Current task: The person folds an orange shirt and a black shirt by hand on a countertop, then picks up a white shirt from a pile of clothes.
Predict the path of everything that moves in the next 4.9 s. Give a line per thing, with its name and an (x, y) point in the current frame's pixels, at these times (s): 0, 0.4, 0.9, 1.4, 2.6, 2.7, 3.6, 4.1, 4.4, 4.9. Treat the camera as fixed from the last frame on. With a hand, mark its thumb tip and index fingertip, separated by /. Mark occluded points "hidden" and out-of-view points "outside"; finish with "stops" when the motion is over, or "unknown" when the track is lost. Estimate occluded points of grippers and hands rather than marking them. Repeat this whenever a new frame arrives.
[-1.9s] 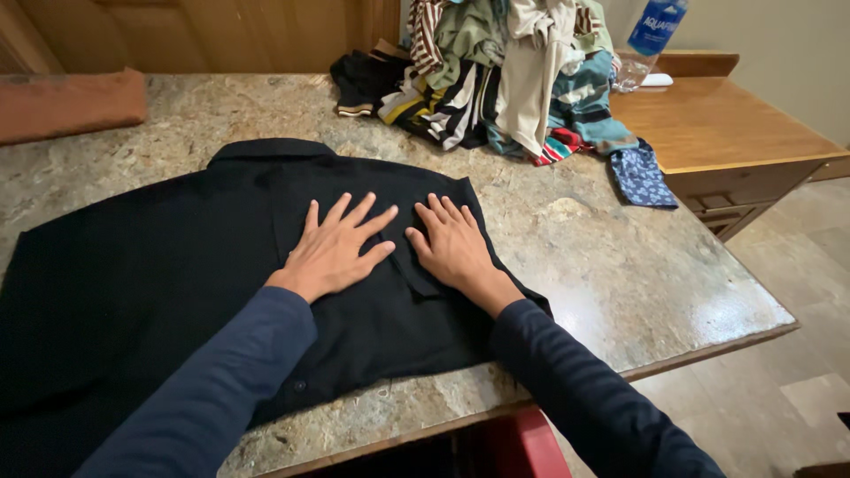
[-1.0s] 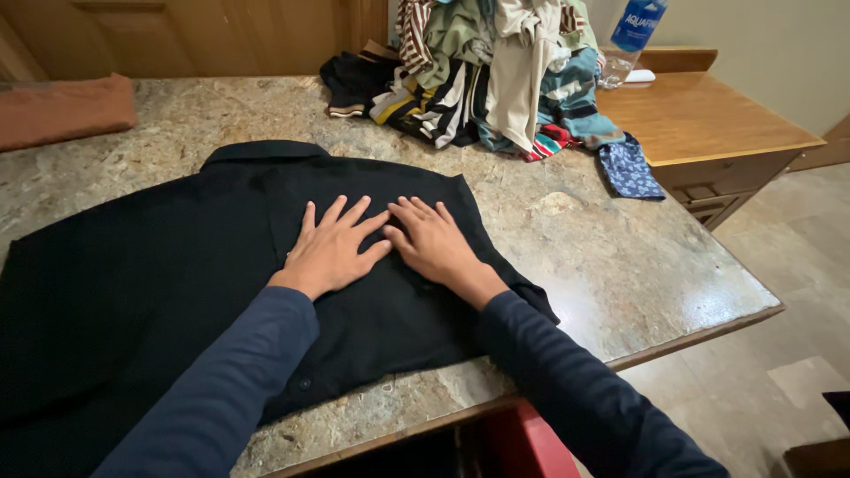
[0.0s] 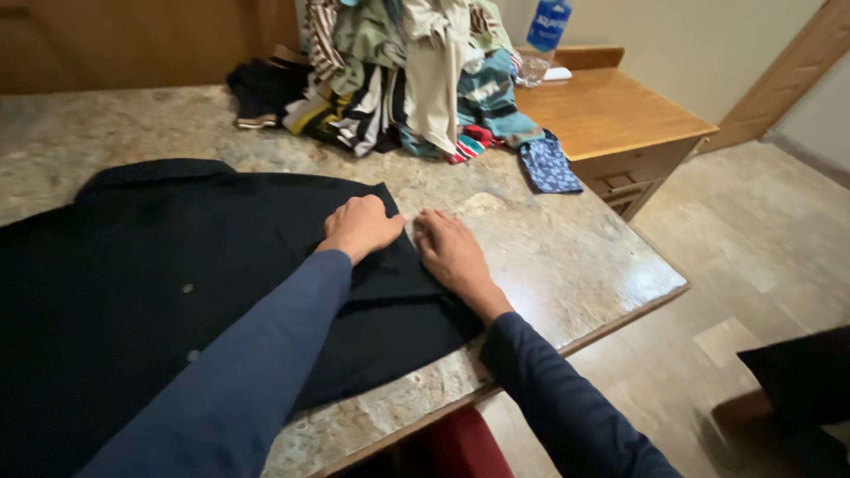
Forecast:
black button-up shirt: (193, 299) (200, 294) (207, 292) (136, 269) (183, 296) (184, 296) (187, 318) (188, 307) (176, 317) (173, 307)
left hand: (402, 215)/(383, 218) (407, 223)/(386, 221) (402, 218)/(389, 240) (310, 195)/(311, 215) (202, 247)/(178, 210) (201, 242)/(176, 205) outside outside outside outside
right hand: (421, 237)/(420, 221) (421, 237)/(420, 220) (434, 226)/(436, 214) (330, 265)/(336, 227) (256, 243)/(277, 205) (257, 239)/(278, 202) (130, 270)/(146, 231) outside outside outside

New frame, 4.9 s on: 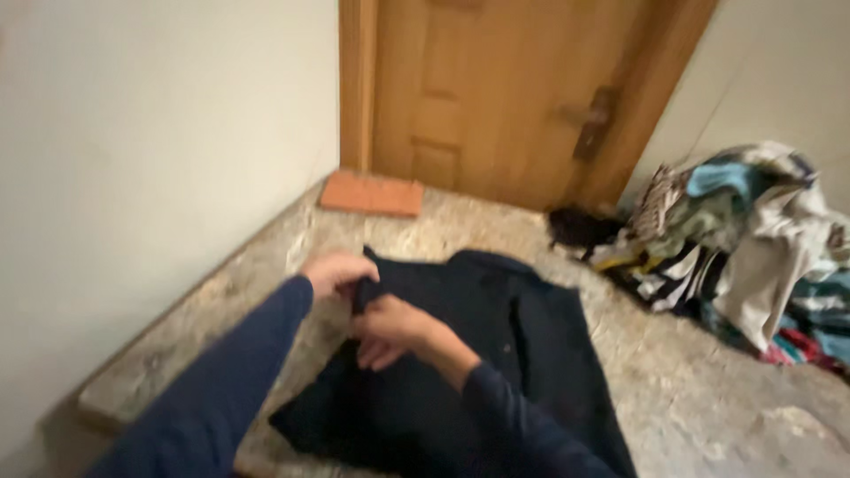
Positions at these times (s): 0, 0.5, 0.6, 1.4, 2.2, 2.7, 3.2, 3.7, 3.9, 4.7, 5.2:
black button-up shirt: (471, 361) (479, 347) (491, 341) (495, 372) (494, 343) (502, 325) (493, 339) (505, 348) (505, 355) (510, 351) (498, 369)
left hand: (377, 274)/(373, 275) (485, 307)/(465, 317) (489, 319)/(465, 322) (493, 331)/(481, 334) (479, 349)/(477, 319) (502, 380)/(478, 373) (485, 404)/(476, 378) (506, 425)/(515, 417) (434, 358)/(446, 350) (402, 377)/(435, 369) (400, 377)/(414, 361)
right hand: (350, 331)/(357, 337) (471, 344)/(474, 364) (473, 355)/(482, 368) (521, 366)/(521, 368) (528, 362)/(531, 339) (507, 395)/(516, 368) (512, 397)/(515, 391) (543, 377)/(549, 365) (517, 424)/(532, 425) (601, 423)/(588, 375) (617, 435)/(603, 421)

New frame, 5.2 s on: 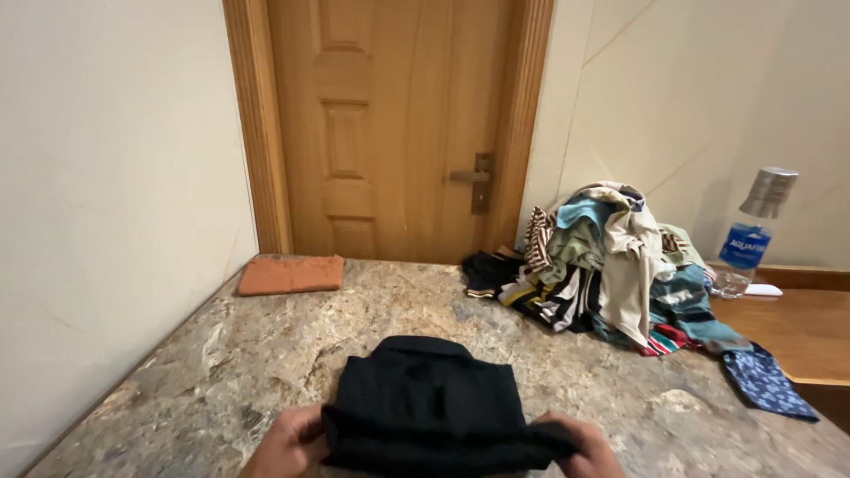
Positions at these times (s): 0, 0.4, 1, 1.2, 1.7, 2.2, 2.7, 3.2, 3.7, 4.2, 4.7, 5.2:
black button-up shirt: (428, 409) (436, 400) (430, 390) (428, 390) (432, 396) (430, 395) (384, 389) (361, 380) (399, 358) (415, 375) (369, 310) (307, 254)
left hand: (336, 440)/(348, 421) (366, 361)/(353, 363) (429, 381)/(432, 359) (425, 383)/(426, 358) (434, 391)/(418, 362) (431, 387)/(417, 358) (408, 415)/(393, 377) (382, 384)/(367, 370) (319, 343)/(320, 346) (364, 362)/(338, 367) (313, 294)/(303, 290) (261, 250)/(256, 234)
right hand: (546, 447)/(532, 437) (515, 382)/(524, 392) (448, 373)/(452, 350) (435, 383)/(440, 360) (464, 396)/(484, 368) (486, 374)/(508, 378) (361, 371)/(367, 374) (450, 367)/(454, 374) (480, 351)/(484, 360) (479, 380)/(505, 385) (433, 316)/(451, 314) (363, 259)/(366, 258)

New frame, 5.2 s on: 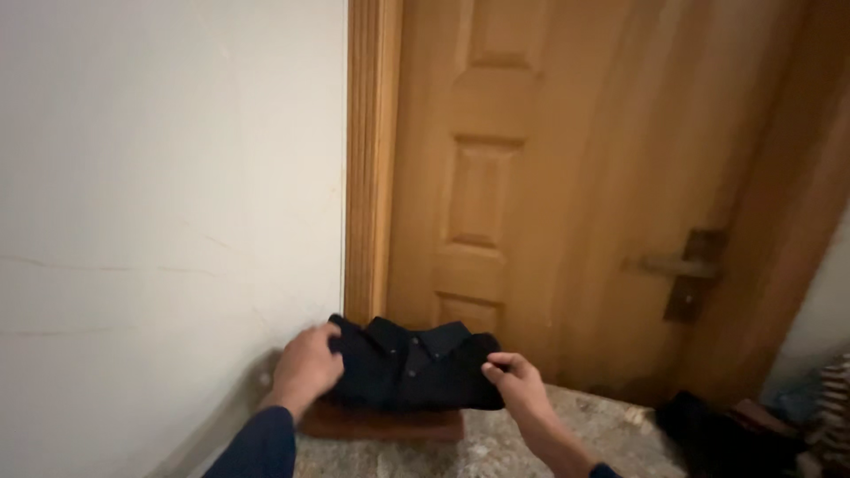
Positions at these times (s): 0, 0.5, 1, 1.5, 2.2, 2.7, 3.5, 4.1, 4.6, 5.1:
black button-up shirt: (409, 369) (393, 381) (382, 372) (373, 371) (427, 350) stops
left hand: (343, 347)/(339, 318) (348, 423)/(368, 387) (326, 409)/(351, 379) (358, 463)/(364, 404) outside outside outside outside outside outside
right hand: (489, 370)/(492, 364) (425, 436)/(429, 390) (407, 437)/(408, 402) outside/(435, 418) outside outside outside outside outside outside

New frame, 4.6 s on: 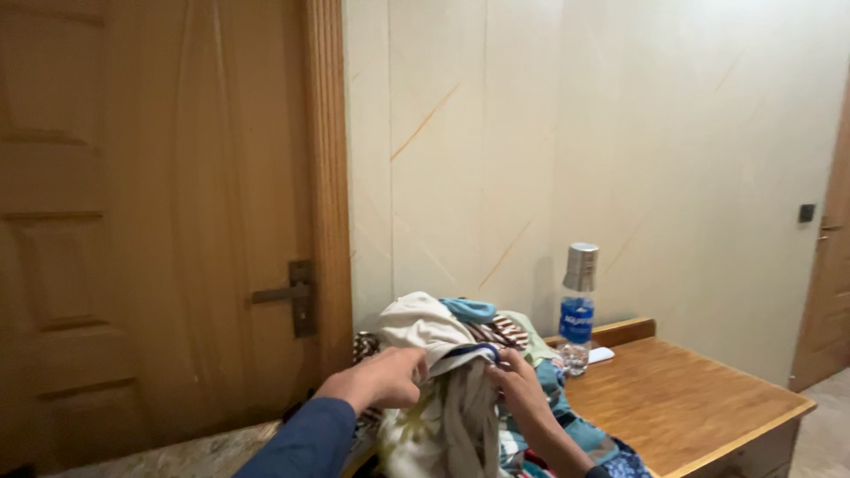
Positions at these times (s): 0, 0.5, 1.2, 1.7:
white shirt: (445, 398) (459, 420) outside outside
left hand: (407, 398)/(422, 381) (411, 363)/(422, 348) (237, 454)/(236, 441) outside
right hand: (491, 368)/(488, 363) (474, 386)/(476, 367) (401, 453)/(416, 445) (367, 435)/(356, 431)

